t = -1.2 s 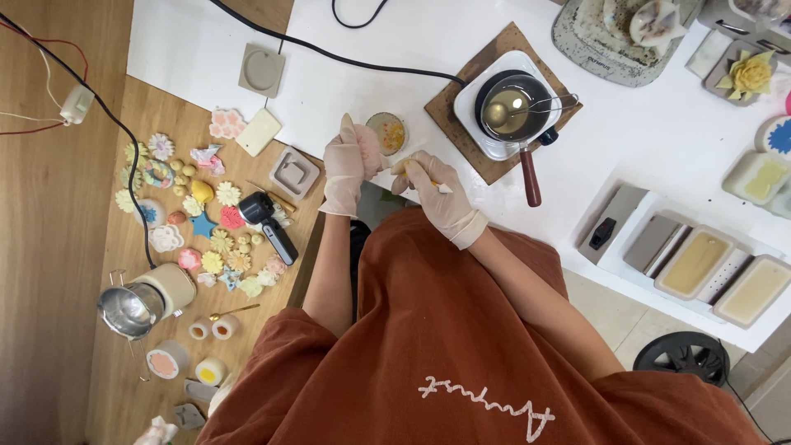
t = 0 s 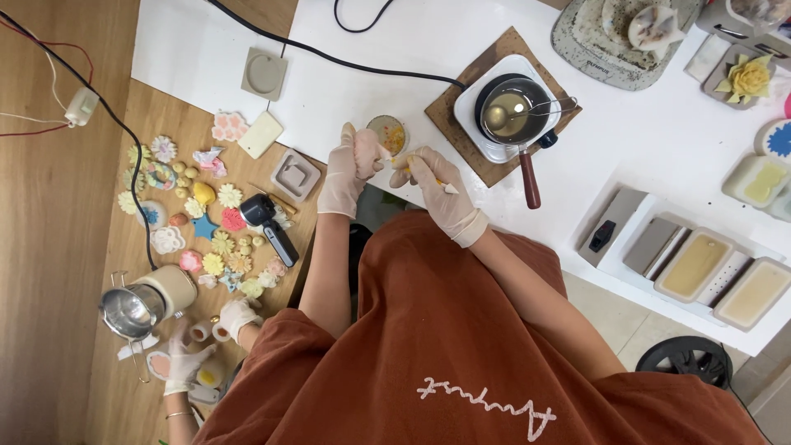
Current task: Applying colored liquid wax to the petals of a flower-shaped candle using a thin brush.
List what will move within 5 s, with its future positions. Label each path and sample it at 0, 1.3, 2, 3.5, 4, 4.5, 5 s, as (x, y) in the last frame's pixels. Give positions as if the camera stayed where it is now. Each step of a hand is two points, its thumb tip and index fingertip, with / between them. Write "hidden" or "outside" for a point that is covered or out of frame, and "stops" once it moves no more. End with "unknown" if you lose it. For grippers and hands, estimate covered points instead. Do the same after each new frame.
left hand: (344, 125)/(370, 143) (355, 146)/(368, 151) (356, 148)/(372, 150) (356, 130)/(372, 141) (356, 133)/(373, 140) (359, 126)/(375, 139) (350, 122)/(378, 134)
right hand: (418, 159)/(400, 167) (421, 163)/(404, 169) (419, 168)/(402, 180) (419, 155)/(403, 167) (421, 148)/(407, 158) (402, 164)/(393, 179) (406, 163)/(397, 178)

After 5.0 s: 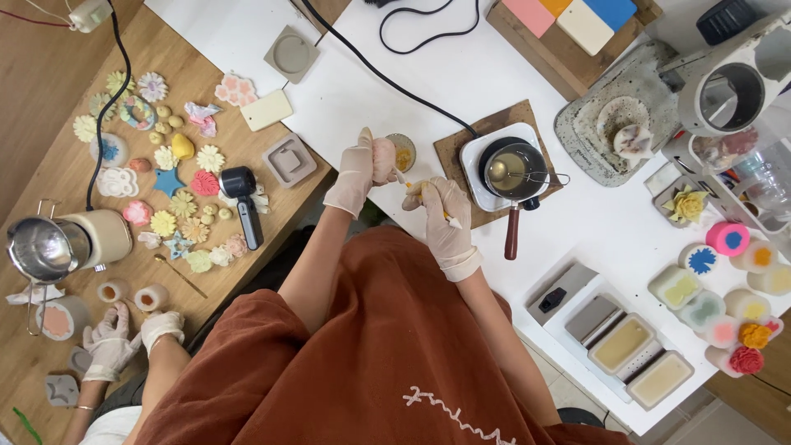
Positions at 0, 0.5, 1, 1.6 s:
pale pink flower-shaped candle: (383, 158) (386, 149) (386, 153) (373, 145)
thin yellow-handled brush: (431, 204) (423, 196) (408, 192) (373, 144)
left hand: (364, 129)/(383, 149) (367, 114)/(385, 137) stops
right hand: (428, 186)/(412, 196) (418, 179)/(403, 184) (403, 178)/(392, 186) (352, 155)/(363, 126)

